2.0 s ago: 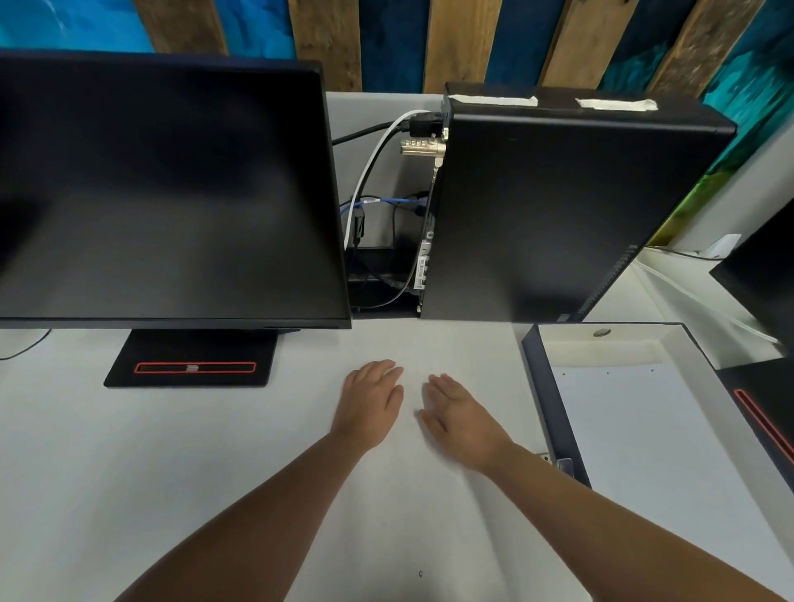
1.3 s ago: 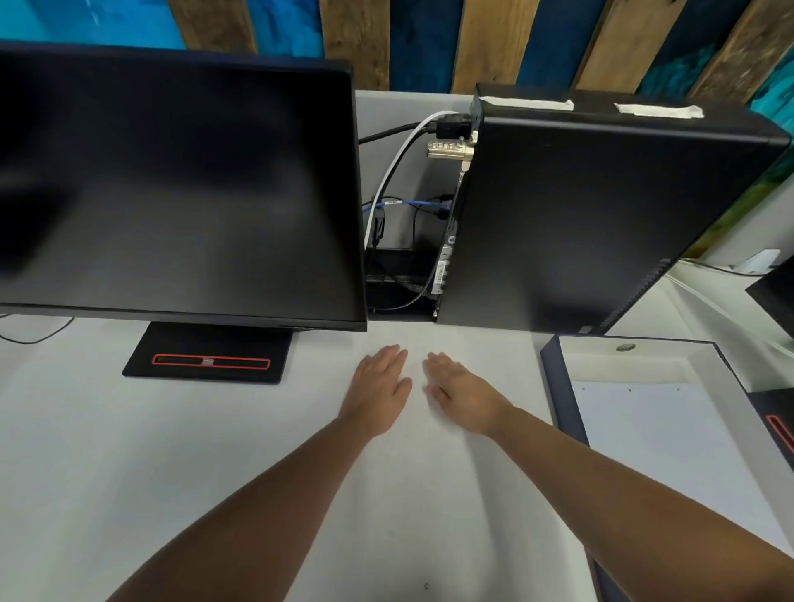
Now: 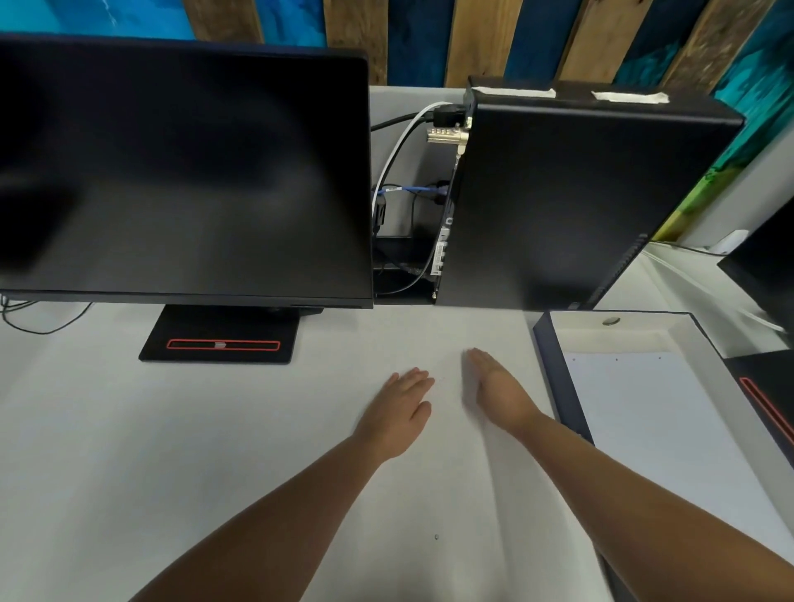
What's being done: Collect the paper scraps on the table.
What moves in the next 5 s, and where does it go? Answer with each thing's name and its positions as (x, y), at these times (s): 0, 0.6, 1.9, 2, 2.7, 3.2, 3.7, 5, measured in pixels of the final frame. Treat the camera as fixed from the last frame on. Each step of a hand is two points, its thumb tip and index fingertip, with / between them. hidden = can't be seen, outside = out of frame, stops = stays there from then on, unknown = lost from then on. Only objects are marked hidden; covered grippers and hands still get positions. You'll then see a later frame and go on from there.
left hand: (423, 394)/(431, 369) (426, 407)/(425, 371) (410, 400)/(416, 380) (406, 402)/(412, 382) (398, 405)/(402, 385) (404, 408)/(407, 387) (419, 411)/(429, 382) (395, 362)/(418, 365)
right hand: (491, 381)/(474, 347) (498, 414)/(488, 378) (493, 429)/(483, 431) (464, 426)/(464, 425) (414, 460)/(440, 399) (453, 403)/(453, 395) (474, 412)/(467, 426) (428, 372)/(423, 382)

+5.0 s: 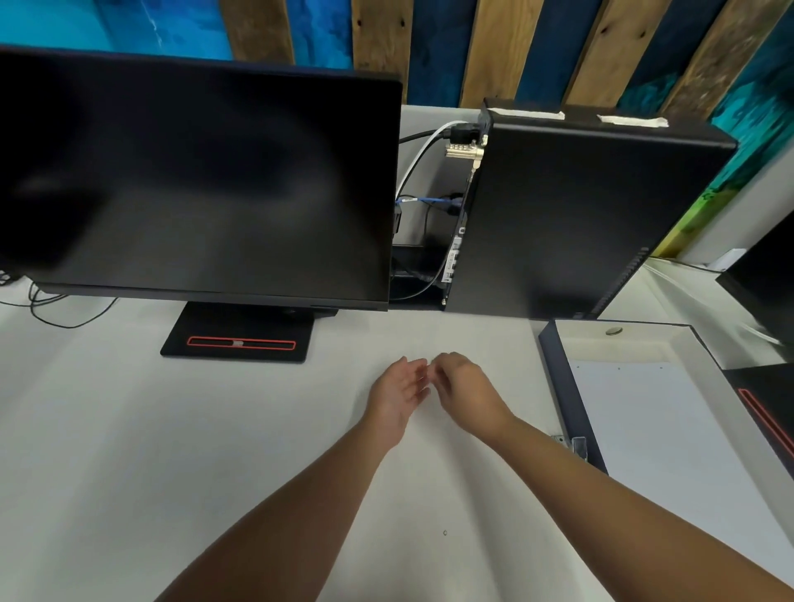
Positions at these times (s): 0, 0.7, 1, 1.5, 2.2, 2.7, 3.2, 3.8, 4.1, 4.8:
small white paper scraps: hidden hidden (405, 385) (387, 395) (392, 395) stops
left hand: (407, 363)/(429, 366) (404, 362)/(436, 352) (403, 359)/(431, 350) (391, 364)/(417, 358) (395, 365)/(421, 359) (399, 366)/(426, 359) (398, 363)/(427, 353) (394, 362)/(423, 358) (391, 367)/(419, 361) (397, 364)/(425, 358)
right hand: (440, 372)/(434, 382) (423, 385)/(408, 390) (425, 374)/(406, 373) (472, 400)/(462, 413) (454, 399)/(454, 413) (420, 377)/(413, 386) (413, 385)/(408, 390) (437, 376)/(425, 370) (485, 412)/(481, 426) (462, 416)/(463, 426)

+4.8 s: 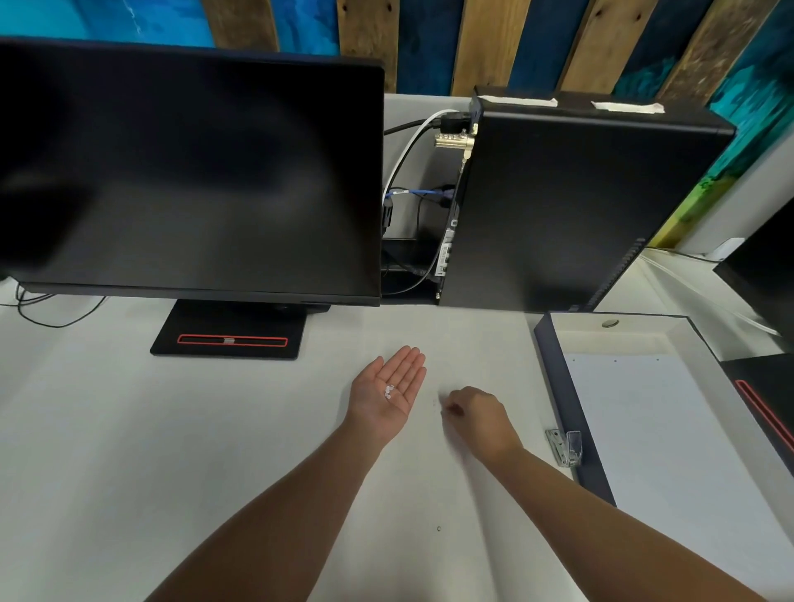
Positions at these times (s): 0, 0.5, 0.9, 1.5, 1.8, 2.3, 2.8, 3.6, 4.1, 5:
right hand: (455, 412)/(456, 421) (450, 385)/(447, 395) (414, 385)/(403, 397) (421, 372)/(407, 376) (480, 408)/(478, 418) (458, 407)/(455, 418) (447, 403)/(429, 402) (472, 418)/(473, 426) (454, 406)/(457, 422) (409, 389)/(400, 399)

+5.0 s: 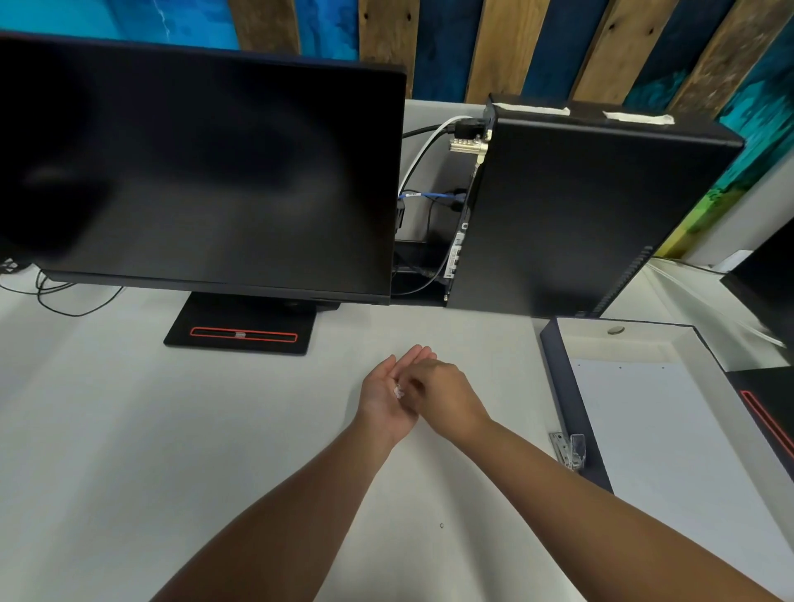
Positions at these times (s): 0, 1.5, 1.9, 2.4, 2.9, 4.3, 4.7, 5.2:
right hand: (416, 387)/(407, 396) (448, 417)/(447, 428) (457, 410)/(451, 422) (422, 379)/(409, 386) (418, 385)/(405, 391) (476, 419)/(458, 417) (470, 424)/(461, 432) (455, 423)/(448, 432)

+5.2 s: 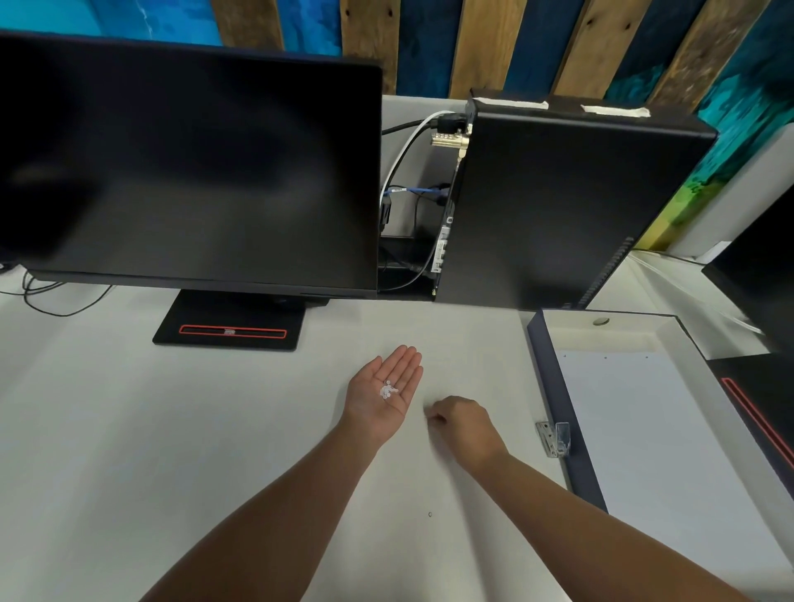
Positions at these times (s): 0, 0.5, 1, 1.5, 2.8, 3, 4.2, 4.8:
right hand: (443, 414)/(436, 423) (438, 386)/(435, 396) (408, 374)/(394, 382) (419, 359)/(405, 364) (436, 418)/(435, 432) (436, 413)/(431, 421) (409, 372)/(396, 385) (442, 417)/(429, 413)

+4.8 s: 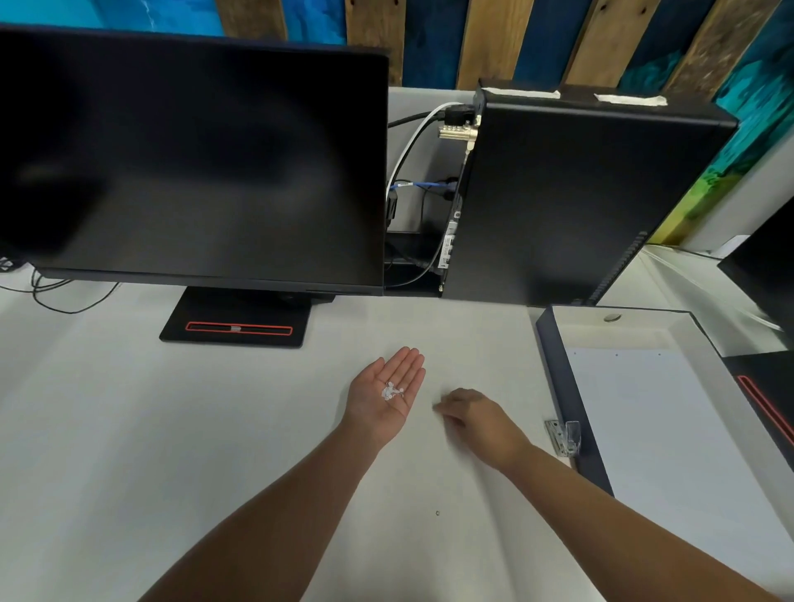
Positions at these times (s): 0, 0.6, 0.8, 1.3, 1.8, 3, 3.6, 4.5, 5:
small white paper scraps: (391, 391) (393, 388) (392, 389) (395, 383) (396, 381) (393, 379) (405, 383) (410, 393) (420, 393)
left hand: (391, 362)/(417, 355) (393, 359)/(419, 351) (392, 360)/(418, 352) (391, 355)/(411, 349) (391, 353)/(411, 346) (392, 350)/(415, 340) (405, 354)/(430, 345) (409, 364)/(434, 354) (419, 363)/(444, 356)
right hand: (450, 415)/(436, 411) (449, 426)/(450, 430) (438, 435)/(447, 435) (409, 357)/(399, 368) (411, 357)/(394, 365) (500, 430)/(497, 431) (487, 453)/(477, 430) (488, 437)/(482, 438) (441, 358)/(434, 365)

